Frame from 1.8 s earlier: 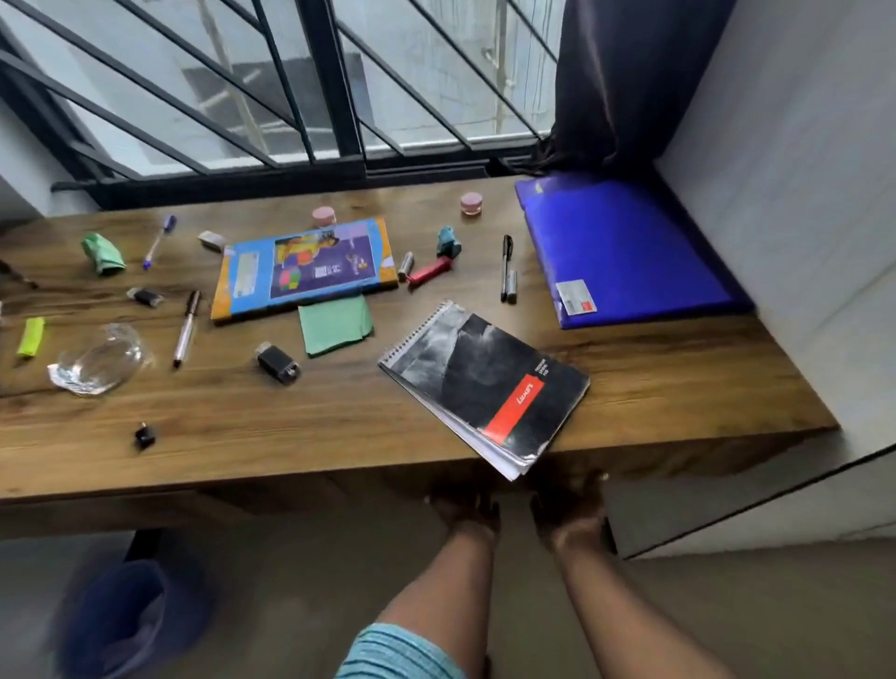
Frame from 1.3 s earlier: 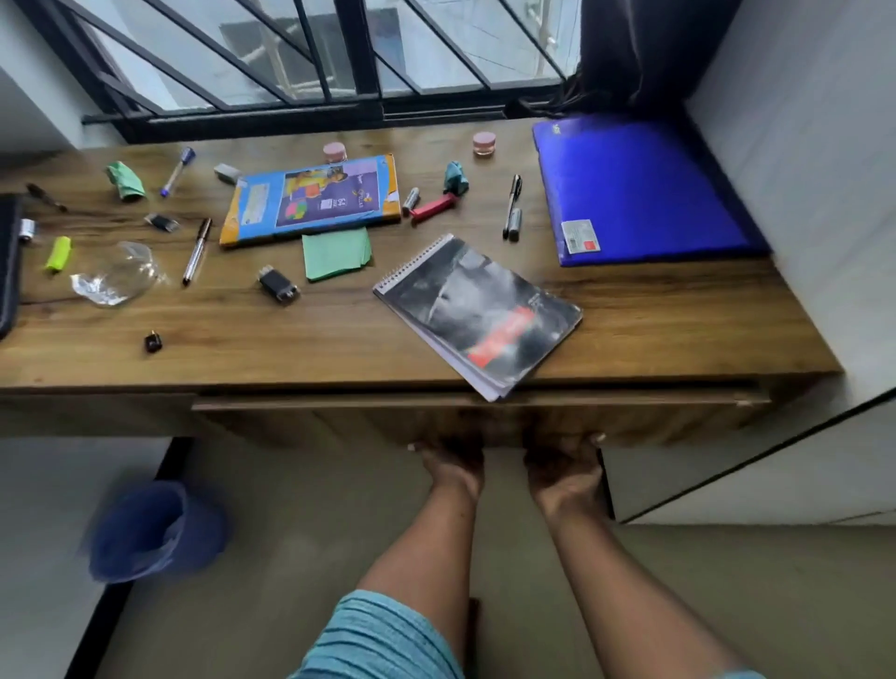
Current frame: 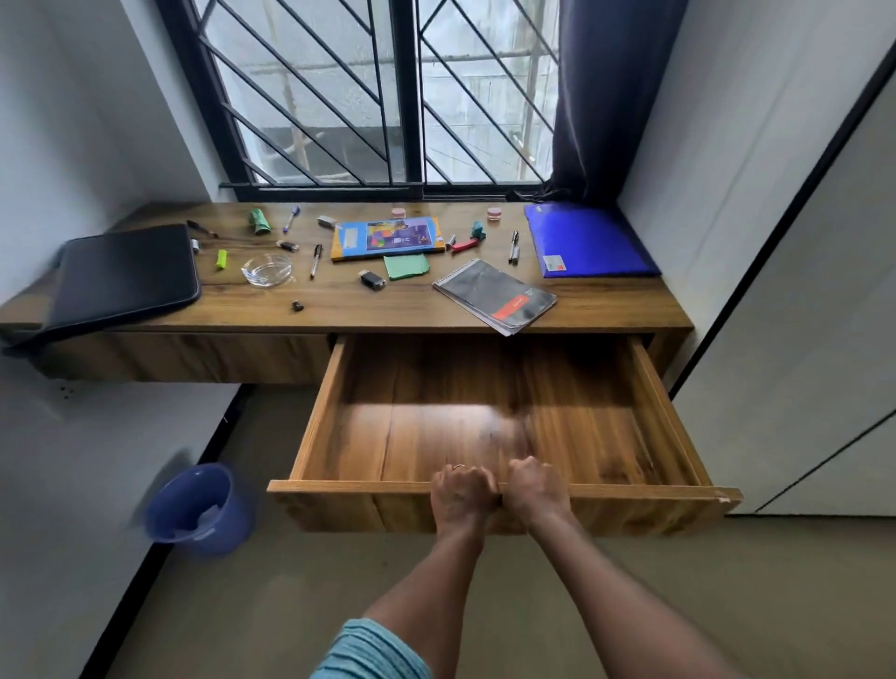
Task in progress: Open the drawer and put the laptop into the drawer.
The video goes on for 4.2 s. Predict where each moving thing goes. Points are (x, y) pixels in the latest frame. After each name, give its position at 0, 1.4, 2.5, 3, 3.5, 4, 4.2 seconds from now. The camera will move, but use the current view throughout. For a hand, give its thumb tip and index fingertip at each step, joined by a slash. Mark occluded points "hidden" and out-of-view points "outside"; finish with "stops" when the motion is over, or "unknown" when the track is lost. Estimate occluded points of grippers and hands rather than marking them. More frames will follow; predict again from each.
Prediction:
wooden drawer: (497, 431) (499, 459) stops
black laptop sleeve: (123, 277) (123, 277) (162, 286) (173, 312) (169, 319) (161, 296) (172, 289)
left hand: (480, 472)/(477, 483) (391, 462)/(395, 474) (45, 319)/(32, 315) (76, 285)/(70, 305) (69, 274)/(74, 312) (22, 268)/(42, 316) (23, 279)/(53, 324)
right hand: (514, 471)/(510, 477) (410, 489)/(402, 497) (140, 302)/(155, 301) (145, 269)/(188, 271) (138, 263)/(171, 271) (108, 267)/(143, 265) (100, 265)/(135, 249)

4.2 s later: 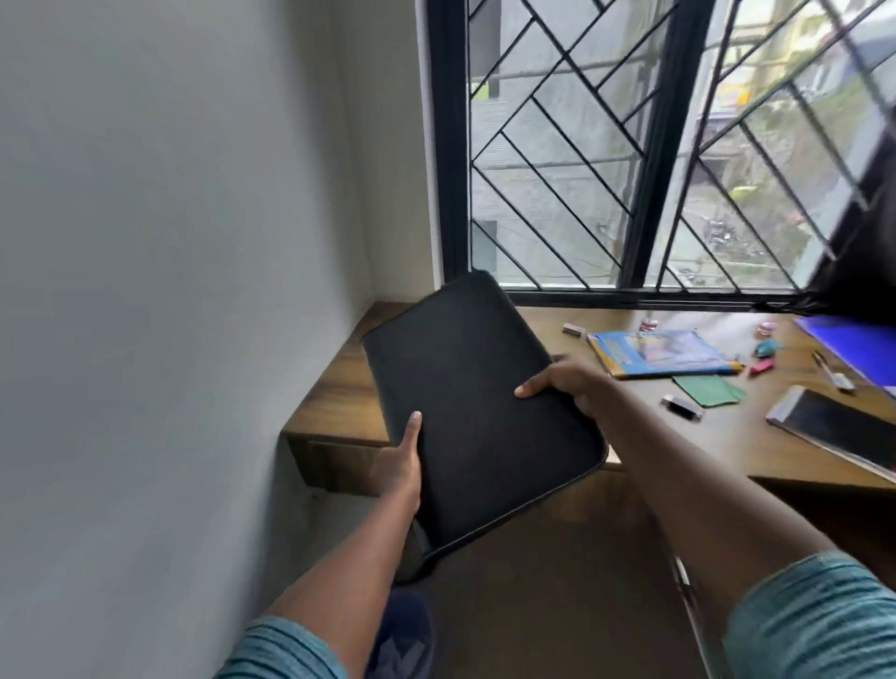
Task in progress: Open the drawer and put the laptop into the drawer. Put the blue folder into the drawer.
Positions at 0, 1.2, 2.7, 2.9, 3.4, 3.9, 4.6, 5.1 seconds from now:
black laptop sleeve: (476, 409) outside (813, 577) (807, 578) (803, 567) stops
blue plastic folder: (861, 347) (861, 347) (861, 347) (861, 347) (861, 347) (861, 347) (861, 347) (837, 391)
left hand: (416, 411)/(422, 458) outside (839, 659)/(836, 652) (834, 670)/(828, 668) outside outside outside outside/(876, 399)
right hand: (519, 405)/(525, 381) outside outside/(878, 597) outside outside outside outside outside

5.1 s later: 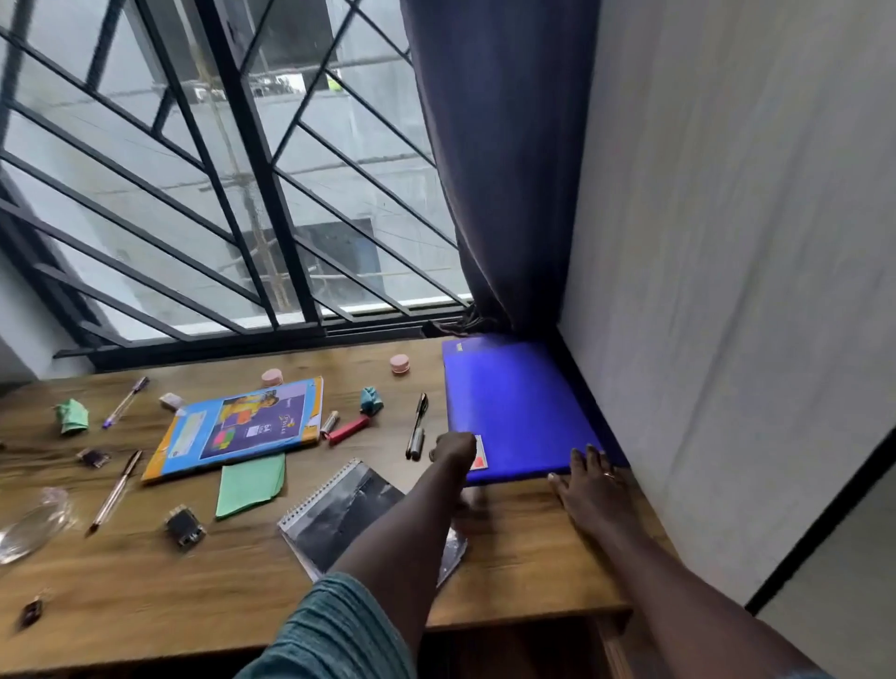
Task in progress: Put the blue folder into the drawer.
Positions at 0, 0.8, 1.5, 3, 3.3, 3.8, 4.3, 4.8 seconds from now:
blue plastic folder: (521, 409) (501, 373) (334, 403) outside outside outside outside outside
left hand: (471, 442)/(464, 449) (446, 401)/(458, 374) (42, 540)/(105, 525) outside outside outside outside outside
right hand: (553, 472)/(580, 447) (574, 456)/(556, 442) (417, 548)/(404, 506) outside outside outside outside outside

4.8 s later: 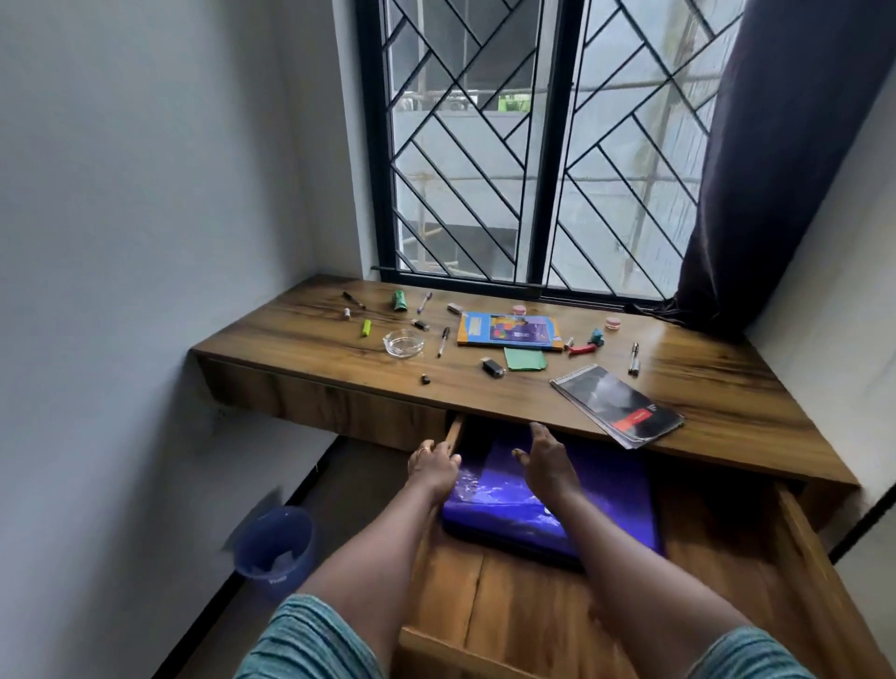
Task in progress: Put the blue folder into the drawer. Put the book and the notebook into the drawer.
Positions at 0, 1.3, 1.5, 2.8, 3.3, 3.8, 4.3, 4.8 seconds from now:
colorful book: (510, 330) (509, 330) (509, 333) (518, 399) (585, 475) (650, 634) (635, 660) (657, 673)
left hand: (454, 452)/(444, 443) (465, 337)/(463, 341) (470, 336)/(463, 341) (425, 401)/(434, 399) unknown
right hand: (518, 450)/(532, 424) (541, 343)/(551, 341) (547, 337)/(556, 339) (592, 427)/(599, 414) (695, 521)/(685, 504) (792, 633)/(778, 634) (747, 667)/(761, 647) (775, 636)/(790, 634)

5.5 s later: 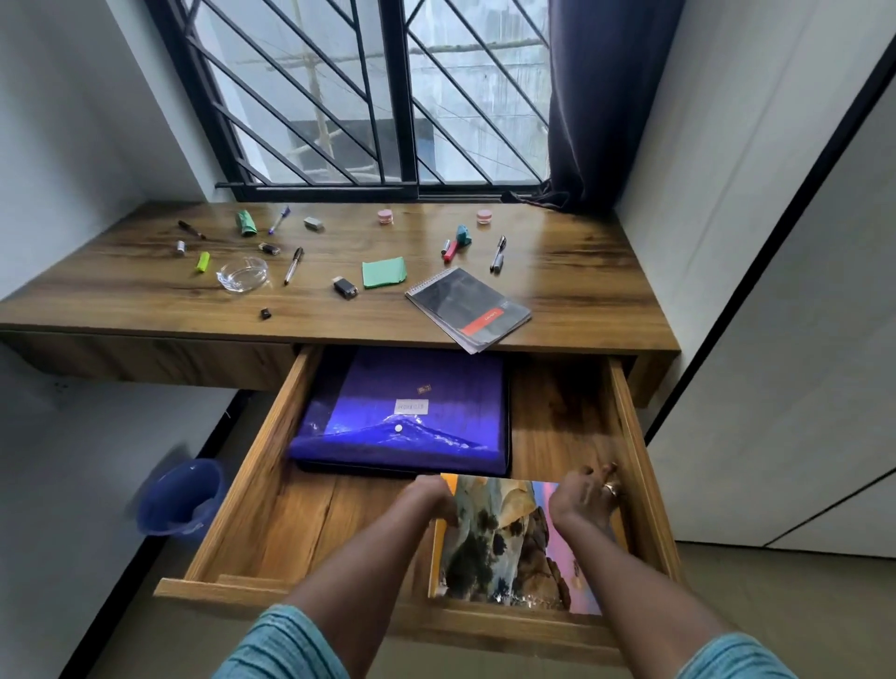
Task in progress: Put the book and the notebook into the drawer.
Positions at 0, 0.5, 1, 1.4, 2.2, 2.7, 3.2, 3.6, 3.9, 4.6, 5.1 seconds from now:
black spiral notebook: (469, 308) (469, 308) (466, 299) (457, 277) (521, 443) (548, 433) (547, 428) (540, 459) (556, 443) (553, 418) (558, 425)
left hand: (456, 518)/(438, 508) (451, 349)/(443, 362) (443, 347)/(444, 351) (443, 332)/(449, 342) (489, 464)/(494, 452) (523, 463)/(526, 463) (534, 393)/(558, 432) (522, 467)/(529, 457) (531, 440)/(539, 438) (537, 461)/(537, 450) (501, 487)/(516, 468)
right hand: (574, 491)/(589, 476) (479, 360)/(500, 330) (478, 335)/(479, 351) (489, 285)/(488, 277) (561, 496)/(553, 476) (582, 452)/(589, 440) (568, 445)/(560, 439) (570, 559)/(550, 505) (592, 523)/(571, 502) (580, 464)/(565, 443) (541, 477)/(532, 453)

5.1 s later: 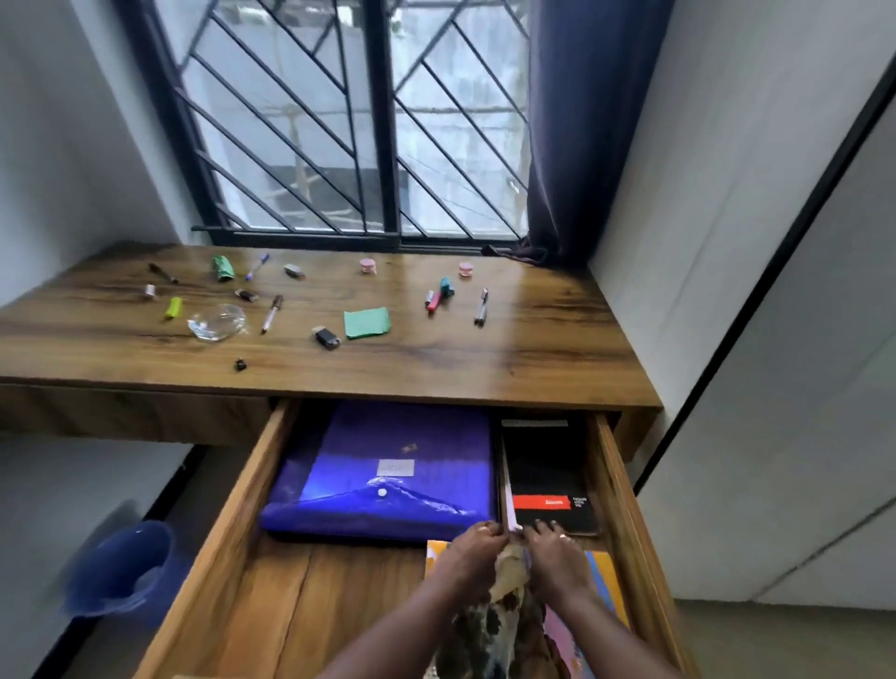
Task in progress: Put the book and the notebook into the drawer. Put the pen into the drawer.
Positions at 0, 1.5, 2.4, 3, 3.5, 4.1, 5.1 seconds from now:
black-capped pen: (164, 273) (164, 273) (165, 277) (168, 264) (186, 347) (297, 511) (260, 595)
blue-capped pen: (258, 266) (258, 266) (255, 260) (227, 253) (213, 330) (325, 492) (290, 588)
left hand: (493, 556)/(508, 533) (78, 366)/(101, 350) (167, 267)/(157, 274) (169, 258)/(163, 265) (187, 342)/(185, 351) (286, 506)/(287, 502) (244, 606)/(251, 603)
right hand: (534, 543)/(523, 515) (190, 338)/(196, 339) (251, 263)/(260, 266) (220, 260)/(232, 262) (199, 351)/(220, 349) (312, 520)/(336, 514) (287, 604)/(277, 610)

